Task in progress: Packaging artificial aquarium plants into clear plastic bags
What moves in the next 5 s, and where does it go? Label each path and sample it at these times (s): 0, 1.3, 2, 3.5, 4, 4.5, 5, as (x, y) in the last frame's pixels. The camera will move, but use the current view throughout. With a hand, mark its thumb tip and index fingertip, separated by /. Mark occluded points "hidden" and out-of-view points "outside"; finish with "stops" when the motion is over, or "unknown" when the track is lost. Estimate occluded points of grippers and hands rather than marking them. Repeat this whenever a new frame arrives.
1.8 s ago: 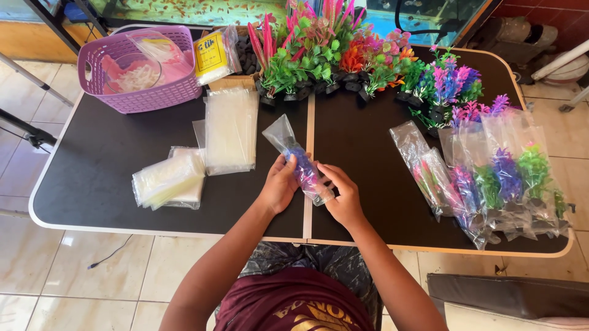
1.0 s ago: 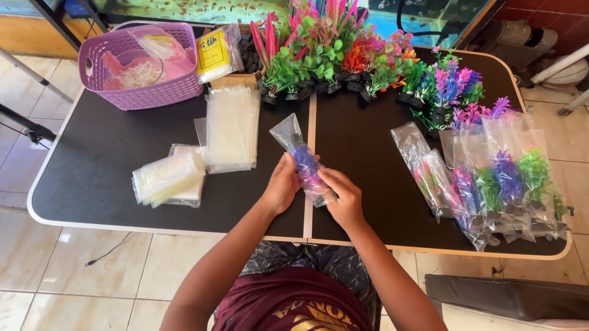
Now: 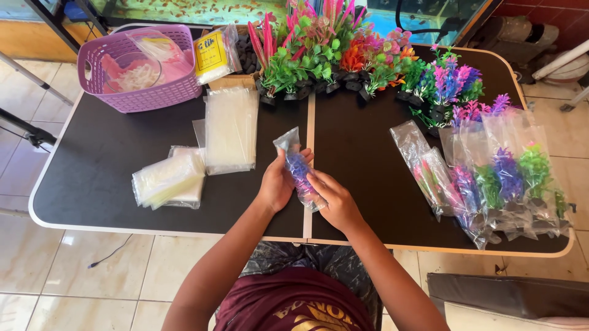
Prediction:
blue and pink plant in clear bag: (299, 171) (298, 162) (302, 155) (308, 159) (309, 158) (310, 159) (315, 161)
left hand: (282, 148)/(300, 146) (266, 145)/(278, 138) (261, 143)/(283, 136) (271, 144)/(276, 149) (272, 143)/(278, 150) (273, 144)/(280, 149) (277, 147)/(275, 149)
right hand: (305, 194)/(306, 175) (343, 175)/(333, 166) (352, 178)/(334, 168) (363, 163)/(354, 162) (366, 163)/(368, 166) (369, 166)/(373, 167) (373, 167)/(380, 169)

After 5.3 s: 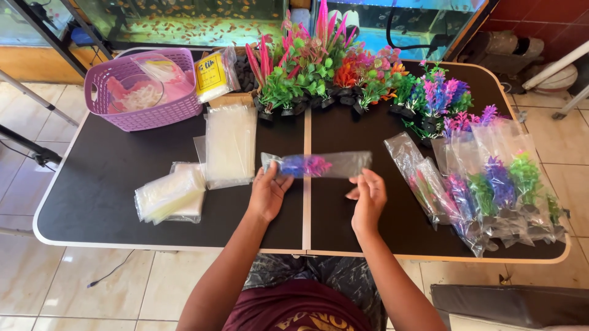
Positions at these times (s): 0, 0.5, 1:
left hand: (273, 161)/(273, 166) (277, 163)/(278, 167) (285, 166)/(283, 167)
right hand: (362, 176)/(364, 172) (383, 180)/(378, 182) (324, 184)/(339, 163)

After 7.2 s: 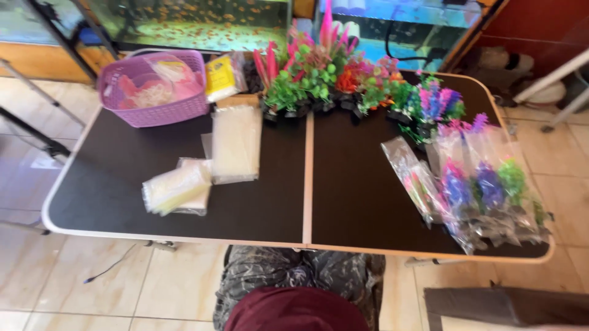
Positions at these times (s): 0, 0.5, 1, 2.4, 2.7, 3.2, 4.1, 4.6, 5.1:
empty clear plastic bag: hidden hidden hidden (318, 201) (320, 205) (330, 197) (320, 217) (327, 212) (320, 196)
left hand: (134, 265)/(127, 220) (181, 218)/(167, 190) (183, 196)/(193, 191) (304, 197)/(310, 200) (307, 191)/(310, 194) (319, 205)/(318, 189) (307, 211)/(319, 197) (300, 228)/(307, 190) (275, 188)/(271, 177)

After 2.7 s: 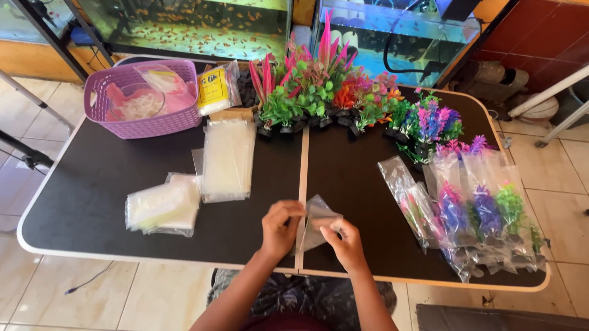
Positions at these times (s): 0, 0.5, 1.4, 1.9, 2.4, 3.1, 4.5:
empty clear plastic bag: (316, 223) (326, 215) (315, 235) (323, 230) (316, 212) (321, 225) (322, 223)
left hand: (303, 209)/(306, 213) (315, 224)/(314, 206) (302, 229)/(315, 214) (294, 248)/(303, 207) (270, 203)/(266, 191) (286, 222)/(285, 201) (305, 243)/(298, 192)
right hand: (321, 227)/(325, 234) (324, 224)/(341, 197) (340, 217)/(345, 196) (352, 216)/(374, 203) (356, 216)/(371, 206) (370, 216)/(382, 209) (350, 227)/(338, 224)

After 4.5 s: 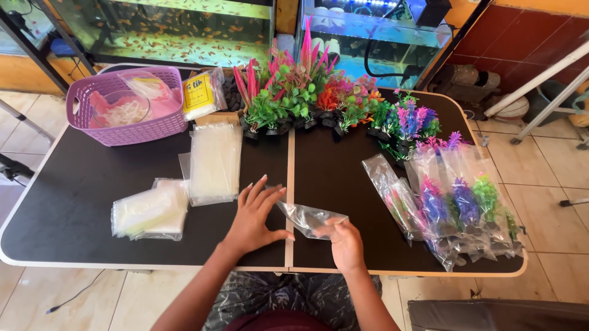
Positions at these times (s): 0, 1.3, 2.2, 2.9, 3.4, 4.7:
empty clear plastic bag: (311, 221) (293, 208) (292, 210) (287, 210) stops
left hand: (295, 239)/(286, 190) (246, 211)/(235, 189) (243, 208)/(236, 190) (241, 206)/(244, 197) (242, 207)/(240, 192) (247, 211)/(246, 199)
right hand: (338, 223)/(326, 221) (338, 213)/(338, 212) (338, 215)/(339, 213) (336, 213)/(328, 215) (339, 214)/(332, 212) (341, 213)/(333, 208)

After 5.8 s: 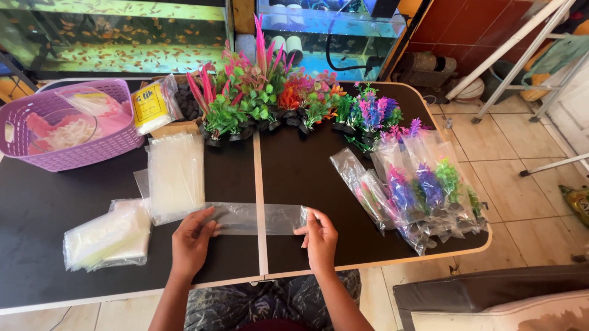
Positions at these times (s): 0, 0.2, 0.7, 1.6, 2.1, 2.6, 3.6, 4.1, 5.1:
empty clear plastic bag: (256, 219) (257, 216) (255, 217) (256, 211) (252, 210) stops
pink and blue artificial plant: (369, 112) (369, 112) (369, 112) (369, 112) (369, 112) (369, 112) (302, 153) (283, 179) (280, 173)
left hand: (211, 223)/(213, 211) (209, 221)/(213, 209) (211, 223)/(208, 207) (294, 240)/(296, 196) (291, 229)/(294, 199) (285, 218)/(284, 191) (284, 210)/(282, 191) (275, 191)/(275, 183) (278, 190)/(274, 184)
right hand: (310, 215)/(304, 210) (308, 216)/(306, 207) (308, 217)/(304, 210) (304, 216)/(304, 207) (301, 216)/(301, 204) (344, 167)/(342, 164) (305, 177)/(321, 159) (287, 196)/(295, 177) (287, 194)/(289, 183)

